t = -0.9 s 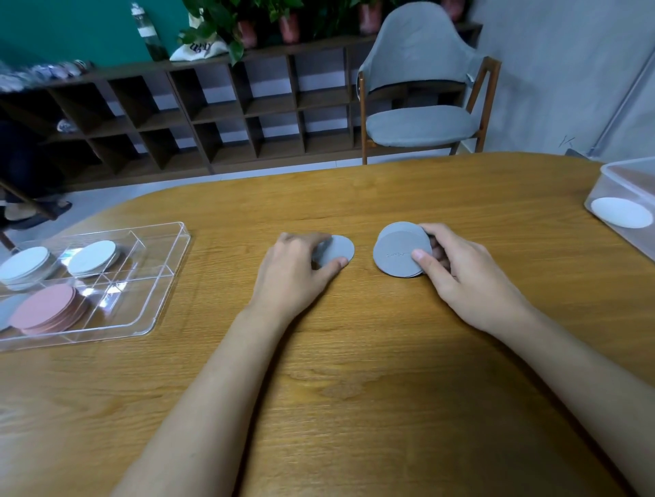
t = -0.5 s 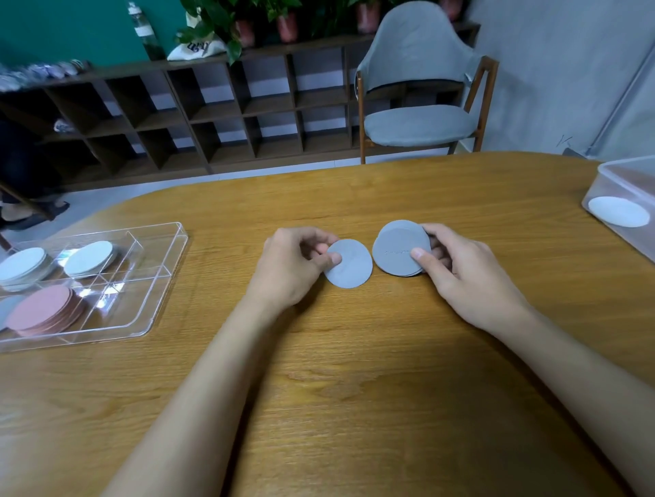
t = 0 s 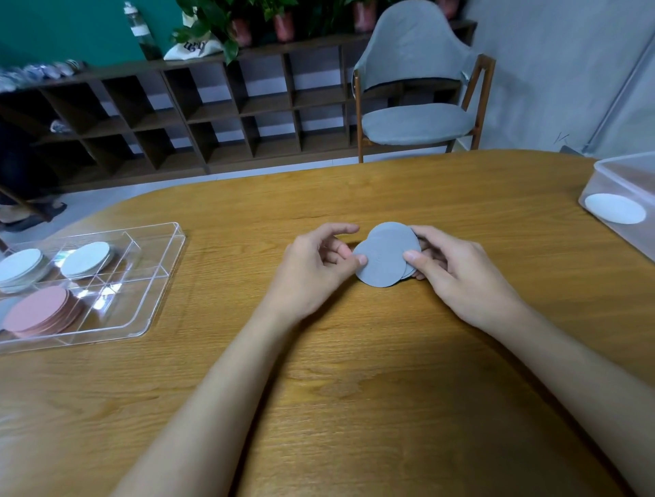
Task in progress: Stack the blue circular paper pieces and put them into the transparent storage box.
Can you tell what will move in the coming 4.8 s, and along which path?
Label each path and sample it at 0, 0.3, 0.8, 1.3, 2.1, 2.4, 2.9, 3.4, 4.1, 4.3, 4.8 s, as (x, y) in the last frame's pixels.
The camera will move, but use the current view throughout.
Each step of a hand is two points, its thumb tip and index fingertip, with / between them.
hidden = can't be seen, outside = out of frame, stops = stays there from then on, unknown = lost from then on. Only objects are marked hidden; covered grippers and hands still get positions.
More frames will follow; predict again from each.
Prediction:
stack of blue-gray paper circles: (396, 246) (390, 253) (390, 254) (388, 257) (185, 293) (49, 317) outside outside outside stops
left hand: (362, 259)/(358, 232) (370, 263)/(369, 235) (373, 260)/(366, 221) (369, 266)/(368, 240) (157, 306)/(153, 281) (8, 332)/outside outside outside outside outside (204, 259)/(204, 219)
right hand: (409, 252)/(397, 231) (409, 252)/(391, 229) (401, 258)/(408, 209) (403, 263)/(394, 235) (195, 299)/(197, 274) (58, 317)/(65, 292) outside outside/(6, 296) outside outside (243, 240)/(239, 203)

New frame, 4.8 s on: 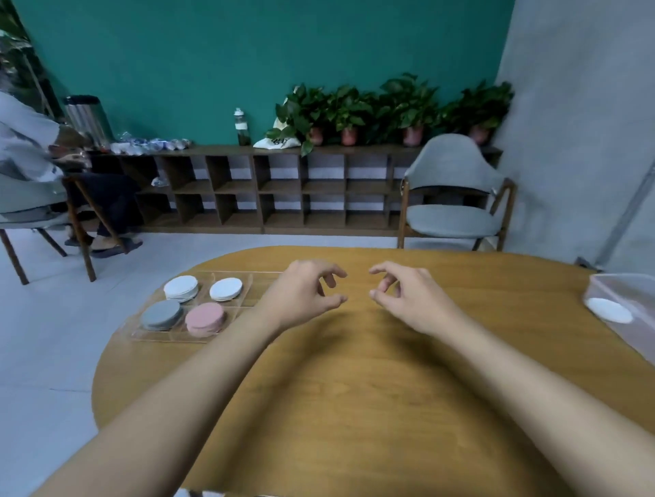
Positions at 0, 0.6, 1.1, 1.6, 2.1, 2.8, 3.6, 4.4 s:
white paper circle: (609, 309) (609, 309) (609, 309) (616, 312) outside (407, 284) (224, 279) (224, 288)
white paper circle: hidden hidden hidden hidden hidden (403, 285) (183, 281) (185, 286)
left hand: (348, 298)/(347, 276) (527, 317)/(514, 299) (547, 329)/(529, 303) (547, 329)/(529, 303) (543, 324)/(532, 310) (390, 280)/(389, 280) (174, 276)/(171, 278) (173, 284)/(176, 286)
right hand: (369, 291)/(366, 270) (583, 300)/(577, 286) (636, 310)/(623, 297) (599, 319)/(614, 315) (647, 279)/outside (417, 277)/(410, 271) (233, 274)/(234, 269) (233, 282)/(231, 280)

